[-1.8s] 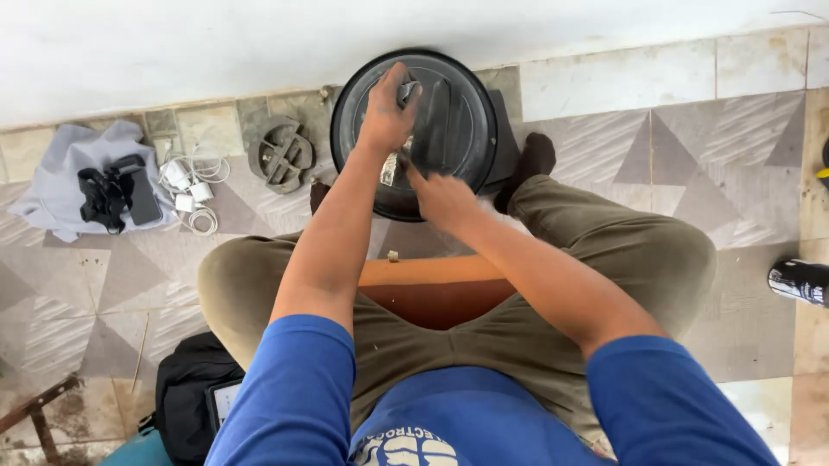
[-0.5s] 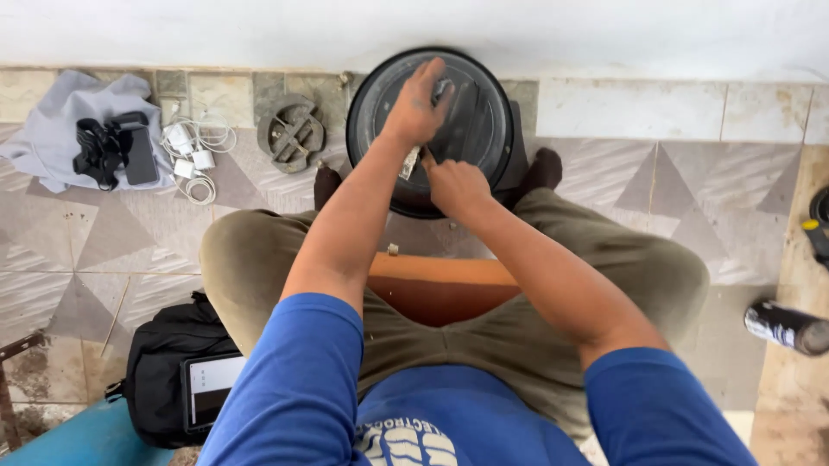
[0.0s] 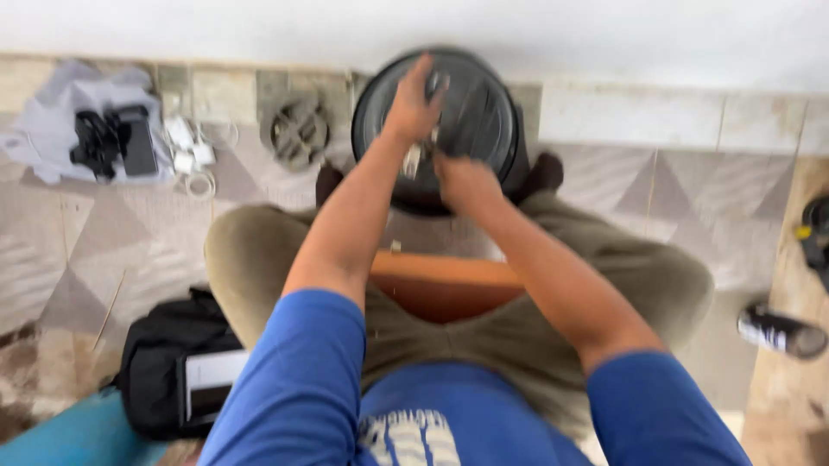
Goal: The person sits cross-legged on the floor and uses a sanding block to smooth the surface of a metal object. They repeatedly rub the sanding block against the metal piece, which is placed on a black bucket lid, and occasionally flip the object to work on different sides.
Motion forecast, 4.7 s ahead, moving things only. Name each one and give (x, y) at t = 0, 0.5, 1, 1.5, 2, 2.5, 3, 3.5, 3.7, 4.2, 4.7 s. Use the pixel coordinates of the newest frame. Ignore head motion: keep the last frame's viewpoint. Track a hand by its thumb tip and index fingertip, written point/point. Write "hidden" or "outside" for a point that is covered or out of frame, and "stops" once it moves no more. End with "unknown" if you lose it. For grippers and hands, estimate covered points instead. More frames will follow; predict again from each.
half-round cast metal piece: (424, 131) (417, 121) (420, 132) (430, 134) (446, 131) (447, 142) (447, 138) (451, 107) (446, 111) stops
flat metal hand file: (442, 160) (475, 177) (449, 179) (450, 178) (448, 176) (452, 192) (457, 192) (450, 182) (454, 191) (447, 177) (442, 162)
left hand: (442, 75)/(426, 46) (424, 66)/(411, 74) (423, 76)/(415, 88) (426, 88)/(417, 99) (456, 103)/(446, 97) (449, 103)/(443, 97) (443, 97)/(436, 93) (454, 94)/(447, 83) (450, 90)/(449, 87) (444, 84)/(441, 77) (434, 73)/(431, 71)
right hand: (441, 168)/(424, 139) (472, 181)/(471, 151) (473, 202)/(444, 165) (482, 216)/(449, 173) (459, 215)/(445, 167) (468, 229)/(449, 184) (476, 231)/(457, 187) (459, 224)/(449, 179) (464, 229)/(454, 181) (465, 215)/(451, 168) (469, 206)/(442, 158)

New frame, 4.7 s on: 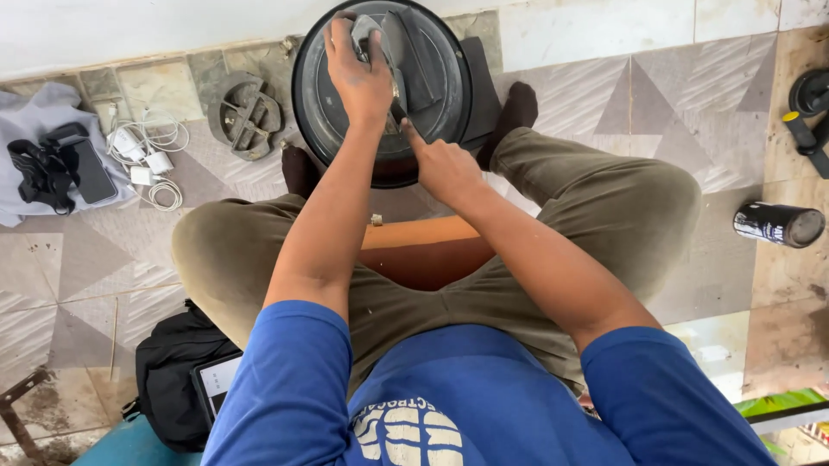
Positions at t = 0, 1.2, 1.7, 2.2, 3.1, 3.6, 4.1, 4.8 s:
half-round cast metal piece: (390, 73) (410, 85) (407, 79) (370, 106) (390, 79) (357, 102) (362, 98) (352, 94)
flat metal hand file: (405, 127) (420, 133) (426, 108) (437, 170) (421, 145) (420, 137) (391, 139) (381, 127)
left hand: (372, 31)/(368, 29) (401, 36)/(390, 26) (412, 29)/(399, 4) (375, 45)/(360, 29) (400, 134)/(368, 68) (348, 125)/(324, 109) (348, 89)/(341, 95) (333, 91)/(316, 83)
right hand: (443, 167)/(405, 123) (442, 159)/(407, 119) (451, 132)/(411, 105) (427, 169)/(412, 134) (426, 160)/(413, 134) (427, 158)/(415, 128) (399, 157)/(383, 126) (396, 151)/(369, 119)

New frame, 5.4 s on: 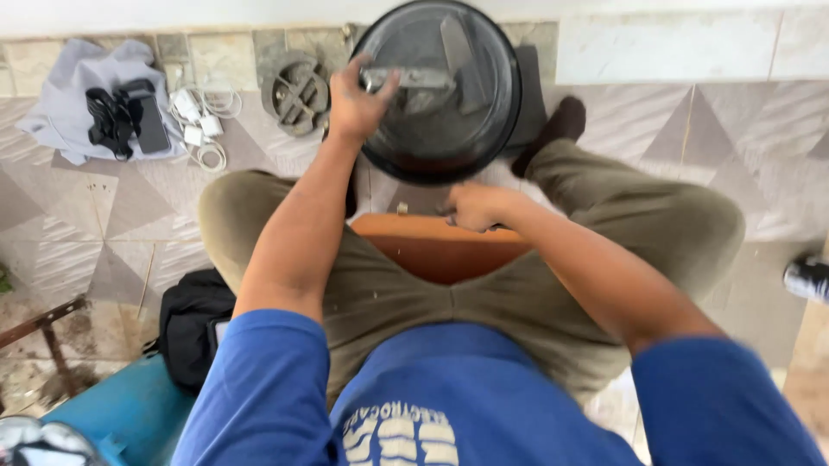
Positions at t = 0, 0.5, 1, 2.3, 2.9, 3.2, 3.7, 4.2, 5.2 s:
half-round cast metal piece: (412, 85) (413, 83) (410, 81) (432, 83) (435, 95) (433, 93) (434, 86) (437, 104) (421, 106)
flat metal hand file: (453, 214) (451, 126) (436, 110) (450, 124) (445, 140) (439, 142) (445, 136) (452, 146) (472, 138)
left hand: (391, 57)/(373, 47) (396, 50)/(371, 36) (385, 47)/(383, 63) (424, 54)/(402, 76) (427, 61)/(414, 64) (432, 60)/(415, 77) (446, 66)/(422, 87) (435, 71)/(419, 99) (386, 87)/(373, 94)
right hand: (451, 192)/(443, 178) (461, 138)/(446, 113) (461, 129)/(425, 100) (466, 149)/(445, 118) (459, 167)/(447, 129) (449, 173)/(441, 119) (447, 165)/(442, 159) (455, 161)/(448, 124) (474, 152)/(472, 125)

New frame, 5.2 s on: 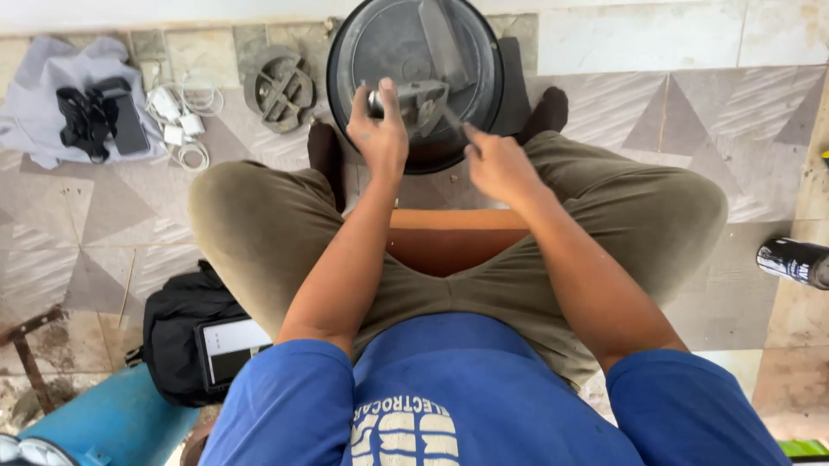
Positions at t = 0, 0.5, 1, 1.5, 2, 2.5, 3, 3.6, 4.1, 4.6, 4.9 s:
half-round cast metal piece: (414, 102) (417, 105) (420, 107) (420, 115) (423, 112) (410, 99) (417, 105) (411, 106) (410, 98) (405, 83) (410, 83)
flat metal hand file: (465, 133) (446, 122) (438, 141) (439, 137) (449, 144) (436, 140) (437, 144) (452, 138) (504, 139) (473, 135) (454, 132)
left hand: (380, 81)/(365, 91) (384, 107)/(392, 117) (381, 112)/(391, 121) (389, 118)/(396, 124) (396, 118)/(400, 124) (360, 93)/(360, 97) (374, 93)/(382, 115) (359, 75)/(373, 104) (354, 66)/(362, 99) (386, 57)/(378, 87) (412, 65)/(397, 87)
right hand: (468, 147)/(465, 122) (451, 143)/(442, 125) (443, 165)/(433, 140) (448, 166)/(439, 137) (454, 168)/(444, 141) (443, 159)/(434, 138) (434, 149)/(423, 129) (455, 149)/(442, 122) (512, 160)/(501, 132) (481, 149)/(469, 124) (451, 143)/(441, 120)

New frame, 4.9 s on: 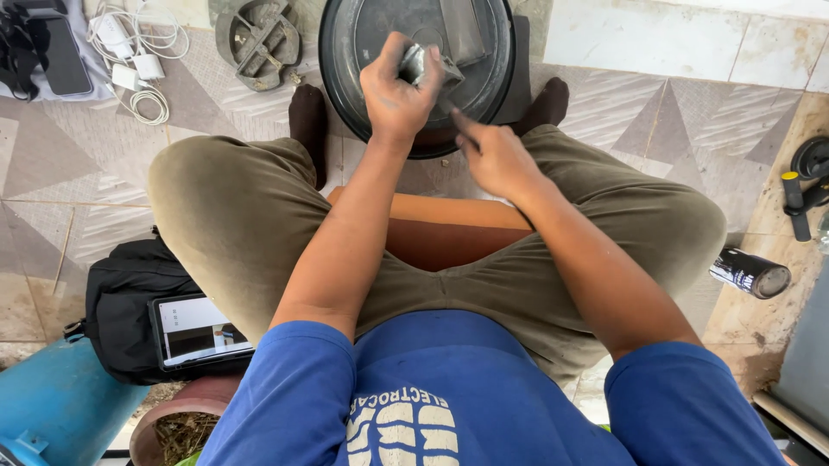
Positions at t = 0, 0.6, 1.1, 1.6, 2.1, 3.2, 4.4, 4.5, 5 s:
half-round cast metal piece: (427, 69) (448, 73) (443, 72) (427, 77) (423, 74) (436, 65) (434, 62) (438, 66) (436, 75)
flat metal hand file: (464, 127) (475, 118) (458, 136) (471, 121) (471, 124) (432, 122) (429, 114) (424, 108) (433, 124)
left hand: (434, 49)/(413, 70) (464, 62)/(438, 73) (443, 48)/(429, 69) (392, 35)/(386, 69) (408, 25)/(393, 60) (438, 23)/(410, 63) (428, 17)/(407, 52) (430, 24)/(408, 58) (432, 31)/(409, 63)
right hand: (461, 139)/(450, 110) (474, 133)/(466, 102) (455, 134)/(444, 112) (461, 129)/(452, 105) (480, 148)/(473, 102) (437, 145)/(423, 107) (454, 149)/(420, 89) (442, 139)/(413, 83) (455, 150)/(427, 97)

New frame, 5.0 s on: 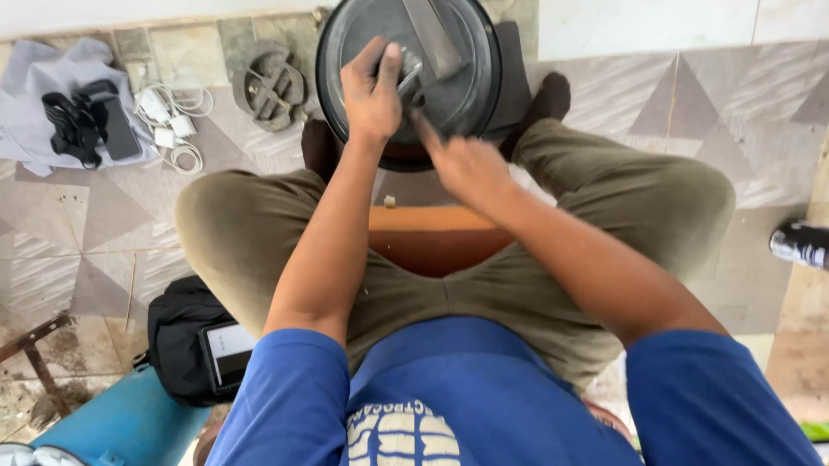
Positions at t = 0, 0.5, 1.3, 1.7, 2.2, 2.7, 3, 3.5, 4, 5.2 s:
half-round cast metal piece: (407, 80) (404, 67) (398, 60) (406, 57) (410, 63) (416, 63) (422, 59) (424, 62) (408, 48) (401, 51)
flat metal hand file: (422, 127) (418, 119) (422, 103) (421, 97) (430, 113) (432, 111) (435, 99) (427, 111) (469, 121) (420, 105)
left hand: (394, 40)/(381, 74) (390, 31)/(382, 68) (374, 24)/(368, 61) (379, 23)/(382, 55) (391, 34)/(386, 67) (398, 33)/(393, 71) (407, 37)/(401, 71) (410, 34)/(401, 68) (386, 22)/(382, 53) (380, 19)/(382, 58)
right hand: (447, 148)/(413, 103) (450, 155)/(413, 101) (435, 131)/(415, 95) (442, 122)/(407, 84) (439, 128)/(414, 94) (448, 131)/(418, 100) (458, 129)/(425, 92) (447, 129)/(413, 92) (462, 128)/(452, 91) (451, 142)/(414, 94)

